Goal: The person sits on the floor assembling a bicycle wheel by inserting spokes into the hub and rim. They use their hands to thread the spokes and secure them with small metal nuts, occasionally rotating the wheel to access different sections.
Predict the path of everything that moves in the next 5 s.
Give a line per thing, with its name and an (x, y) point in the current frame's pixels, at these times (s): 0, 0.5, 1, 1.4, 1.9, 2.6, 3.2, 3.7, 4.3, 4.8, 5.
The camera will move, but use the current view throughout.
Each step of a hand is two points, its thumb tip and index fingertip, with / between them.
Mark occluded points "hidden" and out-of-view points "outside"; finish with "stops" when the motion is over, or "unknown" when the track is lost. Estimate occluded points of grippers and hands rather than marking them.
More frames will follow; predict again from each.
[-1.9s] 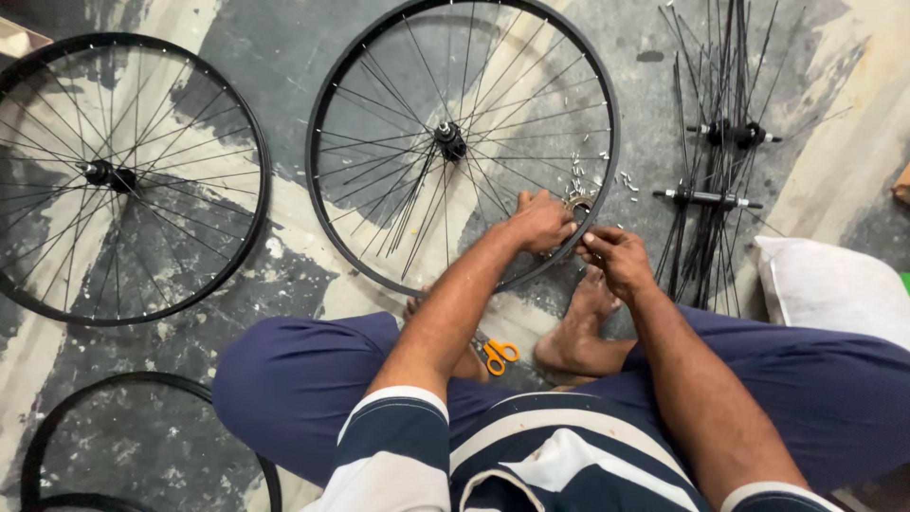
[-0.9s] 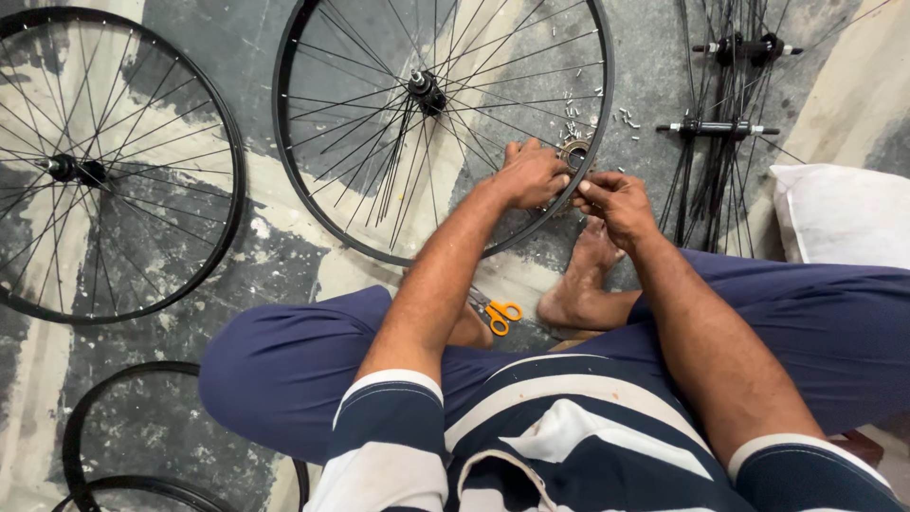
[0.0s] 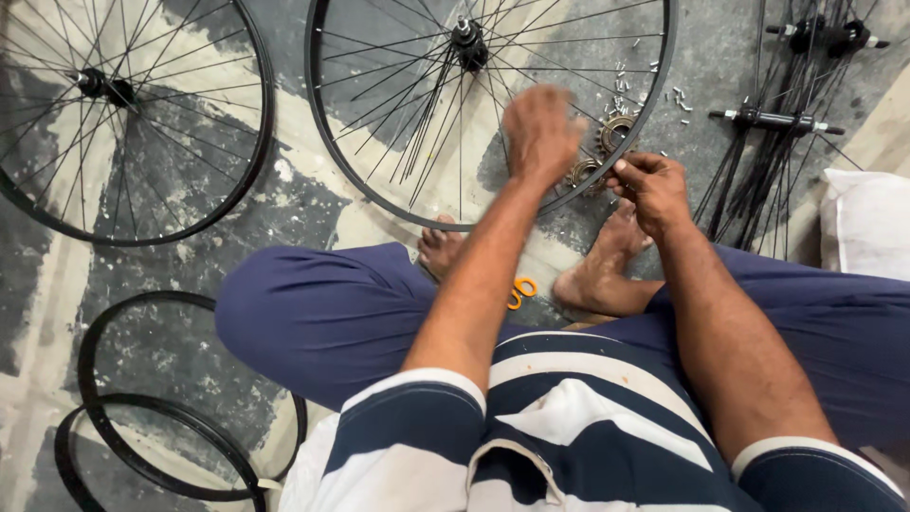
partly laced black bicycle wheel: (481, 57) (480, 53) (438, 84) (436, 83) (438, 81) (442, 68) (443, 65) (451, 63) (447, 60) (446, 67) (446, 71)
left hand: (582, 121)/(566, 103) (552, 179)/(540, 175) (575, 151)/(559, 146) (573, 149)/(559, 145) (573, 150)/(560, 144) (588, 133)/(564, 121) (591, 128)/(565, 117) (615, 101)/(584, 96) (601, 128)/(601, 113) (604, 124)/(602, 118) (602, 128)/(600, 122)
right hand: (618, 163)/(614, 163) (620, 155)/(617, 154) (617, 142)/(618, 149) (591, 167)/(591, 160) (585, 172)/(587, 167) (595, 161)/(603, 147) (599, 154)/(609, 141) (628, 129)/(632, 114) (618, 133)/(623, 118) (612, 137)/(614, 123) (613, 139)/(616, 125)

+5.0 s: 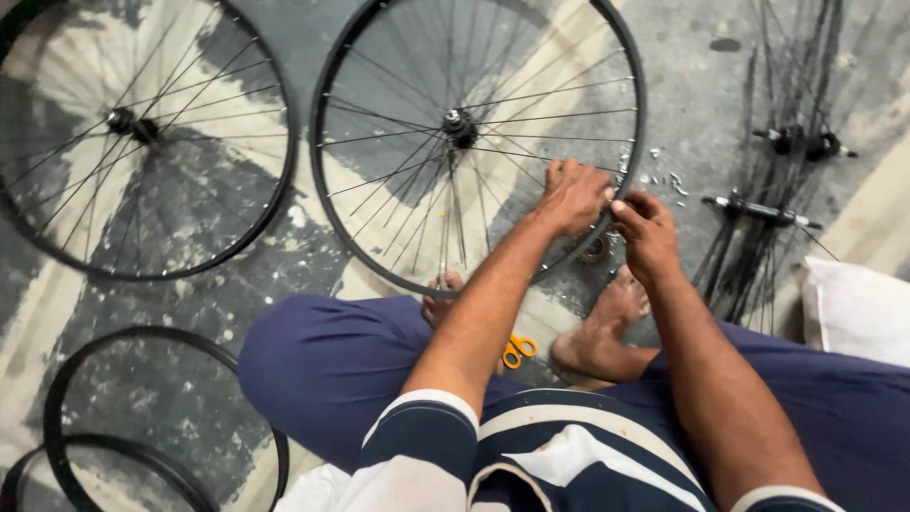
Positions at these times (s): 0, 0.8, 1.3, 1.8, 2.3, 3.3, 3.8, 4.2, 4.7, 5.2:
partly laced black bicycle wheel: (471, 132) (477, 137) (471, 123) (472, 128) (477, 129) (480, 120) stops
left hand: (608, 195)/(606, 189) (610, 198)/(609, 190) (516, 151)/(510, 145) (451, 170)/(451, 175) (531, 177)/(528, 182) (588, 203)/(578, 200) stops
right hand: (618, 205)/(621, 193) (620, 208)/(620, 194) (595, 212)/(597, 220) (592, 216)/(596, 226) (592, 217)/(595, 225) (624, 217)/(628, 220) (604, 231)/(611, 225) (609, 220)/(607, 216) (602, 225)/(605, 217) (598, 226)/(601, 220)

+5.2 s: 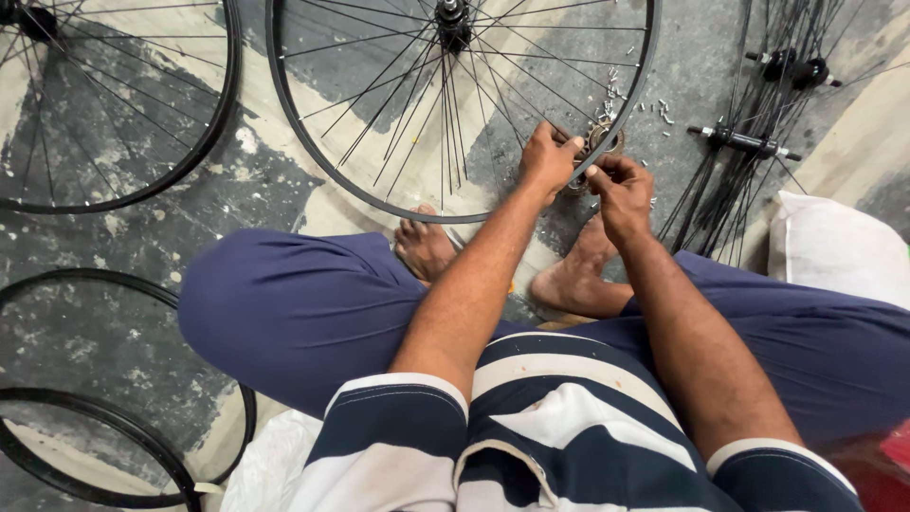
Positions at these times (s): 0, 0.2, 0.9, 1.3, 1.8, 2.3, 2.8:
left hand: (581, 141)/(565, 142) (582, 141)/(566, 142) (590, 148)/(571, 139) (588, 143)/(559, 132) (578, 160)/(582, 149) (589, 149)/(584, 145) (588, 150)/(587, 143)
right hand: (589, 169)/(592, 162) (592, 166)/(595, 161) (592, 164)/(594, 158) (591, 167)/(592, 158) (612, 153)/(600, 157) stops

